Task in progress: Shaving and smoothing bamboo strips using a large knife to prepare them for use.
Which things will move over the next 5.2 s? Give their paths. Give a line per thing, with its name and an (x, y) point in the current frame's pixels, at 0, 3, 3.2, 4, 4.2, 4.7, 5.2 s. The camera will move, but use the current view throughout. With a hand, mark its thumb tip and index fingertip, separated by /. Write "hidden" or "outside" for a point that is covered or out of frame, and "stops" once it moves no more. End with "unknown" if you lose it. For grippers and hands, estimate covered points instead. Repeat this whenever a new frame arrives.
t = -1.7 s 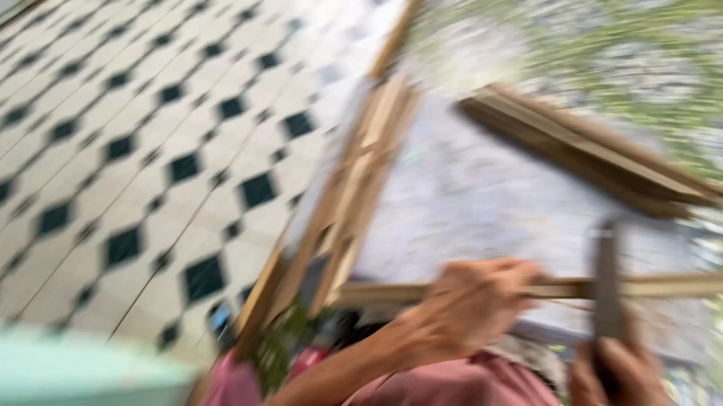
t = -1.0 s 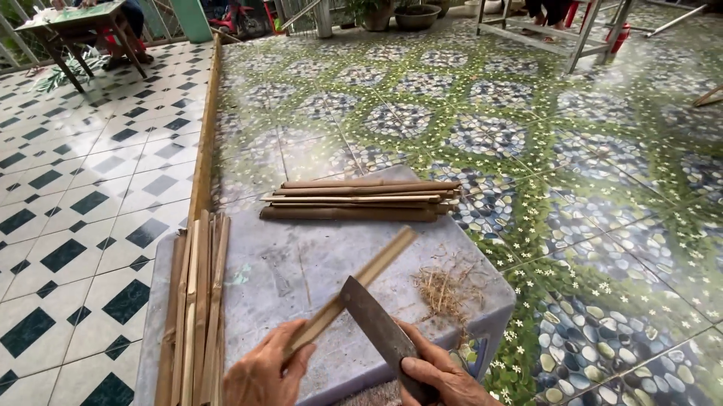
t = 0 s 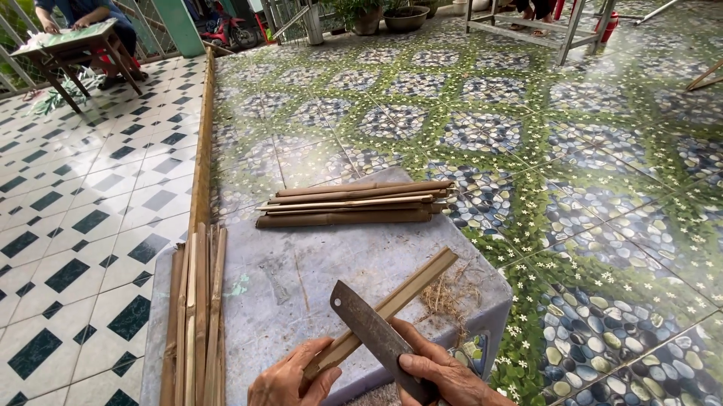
large knife with wooden handle: (382, 342) (342, 370) (346, 362) (345, 351) (348, 346) (346, 343) (355, 331)
flat bamboo strip: (371, 323) hidden hidden (349, 317) (348, 318) (348, 316) (344, 333)
right hand: (403, 353)/(391, 323) (364, 378)/(339, 344) (366, 372)/(349, 334) (360, 369)/(347, 318) (361, 364)/(347, 320) (357, 359)/(344, 337) (369, 350)/(354, 325)

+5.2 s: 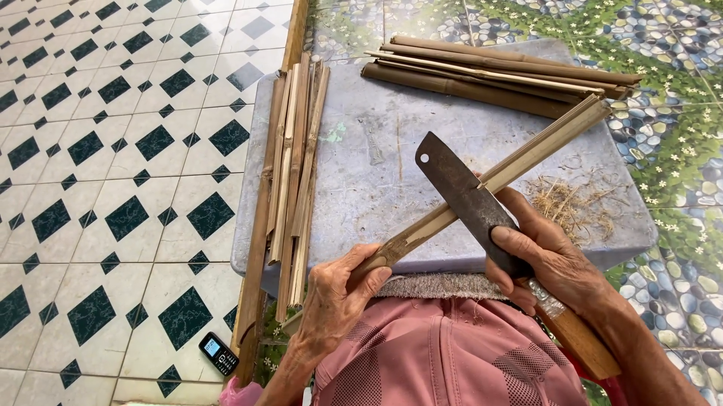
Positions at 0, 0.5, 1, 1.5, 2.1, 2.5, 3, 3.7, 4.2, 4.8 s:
large knife with wooden handle: (477, 209) (480, 207) (489, 193) (546, 184) (476, 225) (478, 226) (431, 267) (420, 270) (425, 263) (542, 188)
flat bamboo strip: (458, 206) (446, 216) (400, 251) (402, 223) (442, 214) (442, 219) (447, 214) (456, 207) (464, 193) (457, 209)
left hand: (389, 269)/(384, 250) (379, 285)/(375, 262) (339, 320)/(337, 298) (361, 284)/(360, 273) (389, 279)/(387, 255) (381, 288)/(379, 262) (387, 283)/(385, 258) (396, 279)/(393, 250) (402, 280)/(402, 264) (398, 286)/(401, 277)
right hand: (492, 233)/(474, 202) (495, 225)/(474, 172) (521, 201)/(508, 153) (556, 217)/(532, 183) (490, 253)/(469, 208) (501, 251)/(484, 204) (458, 285)/(435, 234) (439, 289)/(418, 243) (444, 284)/(425, 241) (544, 216)/(532, 193)

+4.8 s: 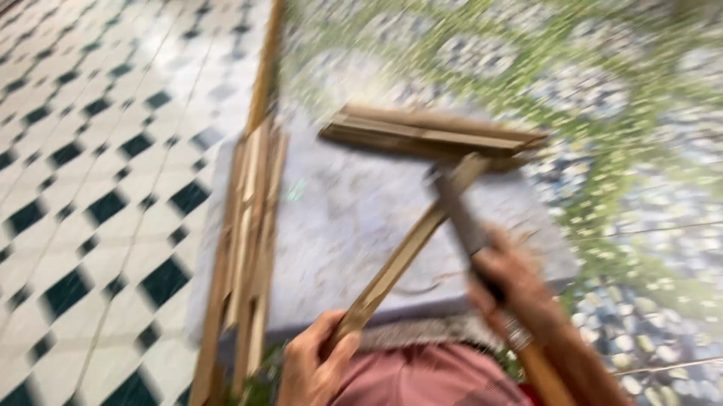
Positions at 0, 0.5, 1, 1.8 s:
large knife with wooden handle: (468, 233) (386, 290) (396, 288) (426, 298)
flat bamboo strip: (401, 257) (405, 250) (399, 255) (340, 245)
left hand: (353, 336)/(356, 327) (364, 313)/(365, 304) (358, 319)/(362, 318) (320, 310)/(324, 305)
right hand: (472, 258)/(462, 238) (416, 304)/(405, 273) (419, 309)/(405, 269) (450, 318)/(430, 278)

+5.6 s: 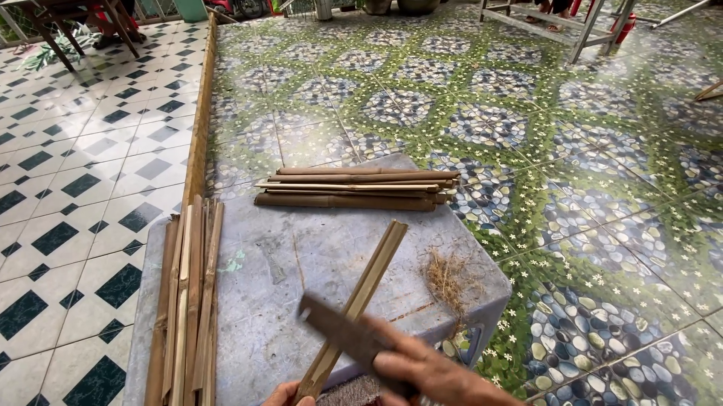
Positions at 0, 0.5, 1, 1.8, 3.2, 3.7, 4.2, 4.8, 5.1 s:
large knife with wooden handle: (356, 342) (371, 312) (434, 247) (343, 365) (390, 304) (380, 298) (357, 342) (402, 274) (417, 259)
flat bamboo strip: hidden (340, 328) (332, 342) (342, 313) (328, 355) (338, 328) (344, 310) (340, 342) (339, 346)
right hand: (377, 363)/(363, 318) (387, 333)/(370, 296) (439, 261)/(428, 248) (358, 384)/(340, 336) (402, 335)/(382, 298) (389, 317)/(370, 281) (376, 359)/(357, 312) (416, 299)/(402, 261) (427, 279)/(412, 249)

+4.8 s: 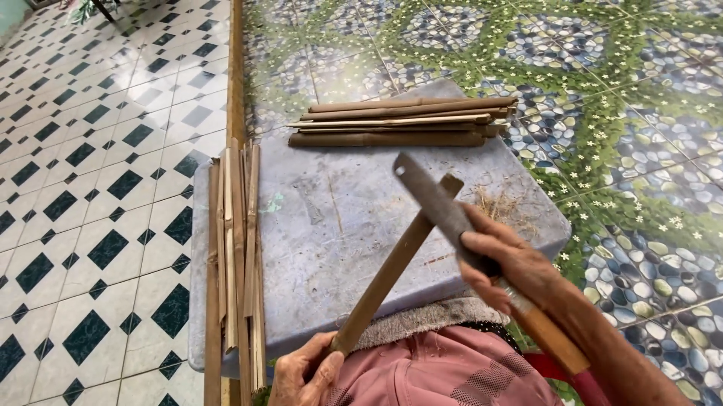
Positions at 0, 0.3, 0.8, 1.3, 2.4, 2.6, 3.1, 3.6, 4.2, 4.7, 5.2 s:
large knife with wooden handle: (450, 218) (467, 201) (434, 257) (395, 300) (388, 308) (412, 280) (462, 233) (419, 275) (398, 286) (394, 278) (449, 222)
flat bamboo strip: (382, 284) (381, 289) (327, 239) (332, 243) (390, 270) (392, 280) (354, 259) (135, 257) (297, 247) (380, 259) (173, 266)
left hand: (340, 352)/(349, 341) (340, 351)/(349, 340) (318, 315)/(321, 286) (324, 317)/(329, 302) (361, 337)/(371, 321) (358, 340)/(369, 338) (330, 332)/(343, 322) (157, 290)/(156, 244) (292, 306)/(300, 290) (337, 328)/(345, 302) (176, 275)/(184, 256)
right hand: (465, 244)/(449, 203) (478, 223)/(461, 189) (445, 273)/(432, 249) (423, 332)/(403, 291) (409, 320)/(390, 278) (431, 289)/(410, 251) (472, 245)/(459, 215) (425, 284)/(415, 257) (417, 302)/(395, 258) (419, 296)/(401, 245) (459, 244)/(447, 199)

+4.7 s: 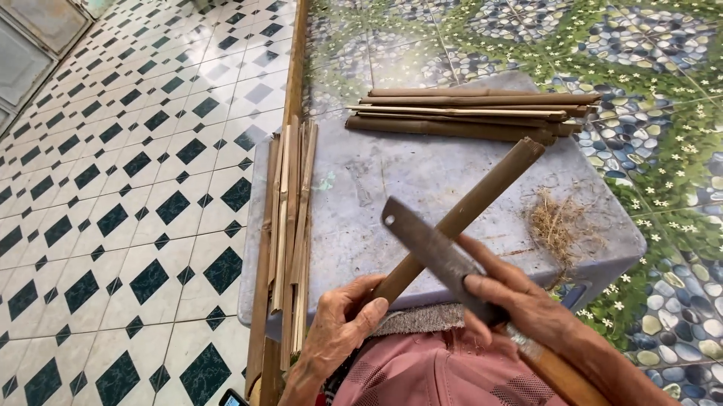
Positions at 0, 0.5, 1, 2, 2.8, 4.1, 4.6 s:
large knife with wooden handle: (447, 263) (512, 216) (450, 255) (455, 228) (433, 264) (434, 275) (461, 249)
flat bamboo strip: (435, 242) (241, 222) (300, 193) (401, 259) (424, 244) (425, 257) (417, 270)
left hand: (385, 302)/(394, 280) (242, 230)/(249, 214) (295, 226)/(301, 208) (366, 310)/(366, 286) (385, 301)/(374, 263) (386, 319)/(396, 289) (379, 323)/(384, 289)
right hand: (473, 284)/(458, 232) (521, 239)/(513, 191) (465, 274)/(443, 228) (483, 242)/(468, 199) (451, 284)/(436, 238) (455, 295)/(439, 244) (484, 270)/(467, 223)

